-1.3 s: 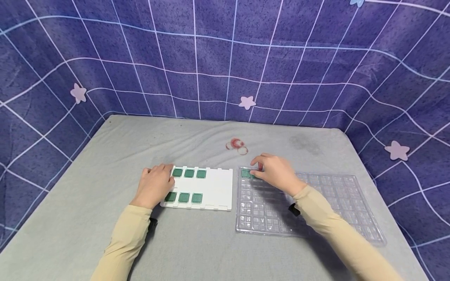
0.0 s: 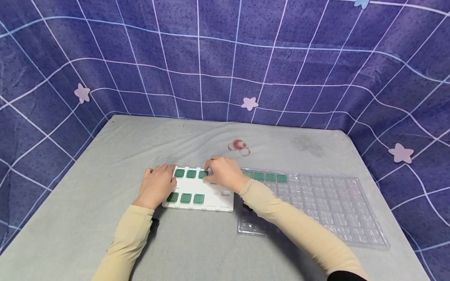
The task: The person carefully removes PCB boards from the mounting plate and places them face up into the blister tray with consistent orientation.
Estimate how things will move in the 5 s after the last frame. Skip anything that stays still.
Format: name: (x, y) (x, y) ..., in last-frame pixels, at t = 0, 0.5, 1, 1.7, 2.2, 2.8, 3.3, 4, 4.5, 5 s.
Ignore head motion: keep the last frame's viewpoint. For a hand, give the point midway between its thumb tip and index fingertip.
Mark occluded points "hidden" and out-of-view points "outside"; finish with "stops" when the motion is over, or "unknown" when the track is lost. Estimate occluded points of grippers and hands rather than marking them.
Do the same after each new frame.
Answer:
small green square PCB: (203, 175) (203, 175) (203, 174) (203, 174) (210, 175) (228, 179) (243, 181) (247, 185) stops
right hand: (200, 175) (200, 176) (200, 175) (200, 175) (207, 175) (224, 180) (240, 182) (245, 186) stops

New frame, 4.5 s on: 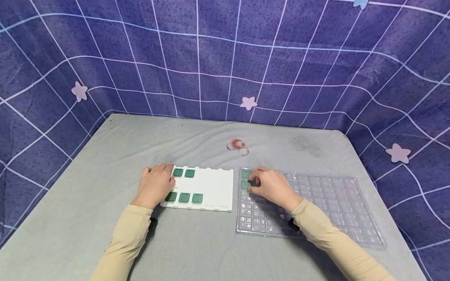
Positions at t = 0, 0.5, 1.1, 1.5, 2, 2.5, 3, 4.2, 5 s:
right hand: (244, 185) (243, 185) (240, 183) (232, 179) (215, 170) (194, 169) (187, 174) (186, 174) (192, 172)

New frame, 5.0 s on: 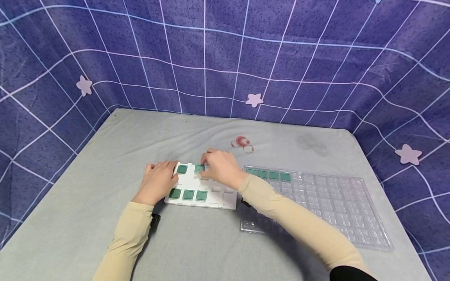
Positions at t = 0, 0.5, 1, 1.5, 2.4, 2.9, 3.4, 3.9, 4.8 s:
small green square PCB: (200, 169) (212, 170) (228, 171) (248, 173) (262, 183) stops
right hand: (197, 169) (210, 172) (226, 174) (245, 175) (260, 184) (261, 186) (260, 185) (257, 182) (221, 186)

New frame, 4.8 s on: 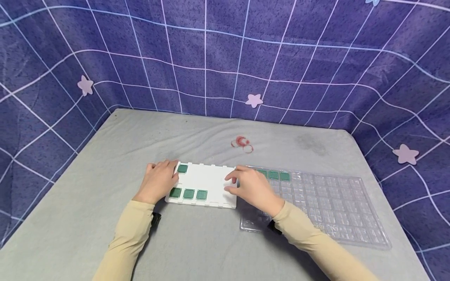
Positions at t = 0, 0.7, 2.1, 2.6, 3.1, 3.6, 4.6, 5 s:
small green square PCB: (202, 194) (202, 194) (201, 195) (202, 194) (203, 189) (209, 186) (239, 181) (255, 181)
right hand: (221, 185) (199, 194) (200, 196) (200, 195) (201, 191) (207, 188) (236, 183) (253, 183)

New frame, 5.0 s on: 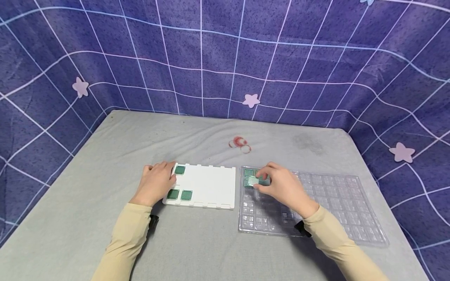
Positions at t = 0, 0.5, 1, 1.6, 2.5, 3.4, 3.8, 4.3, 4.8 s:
small green square PCB: (253, 181) (269, 184) (272, 185) stops
right hand: (250, 183) (267, 185) (270, 186) (270, 186) (264, 181) (248, 178) (236, 175) (219, 170) (198, 168)

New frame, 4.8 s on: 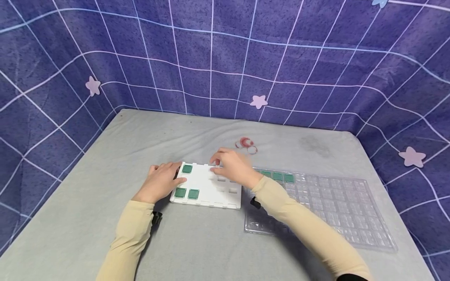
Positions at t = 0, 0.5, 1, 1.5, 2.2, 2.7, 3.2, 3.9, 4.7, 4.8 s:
small green square PCB: (187, 169) (187, 169) (187, 169) (187, 169) (188, 167) (192, 167) (198, 168) (207, 170) (231, 173) (234, 175)
right hand: (206, 167) (190, 166) (184, 170) (184, 170) (185, 168) (190, 168) (195, 169) (205, 172) (229, 176) (232, 177)

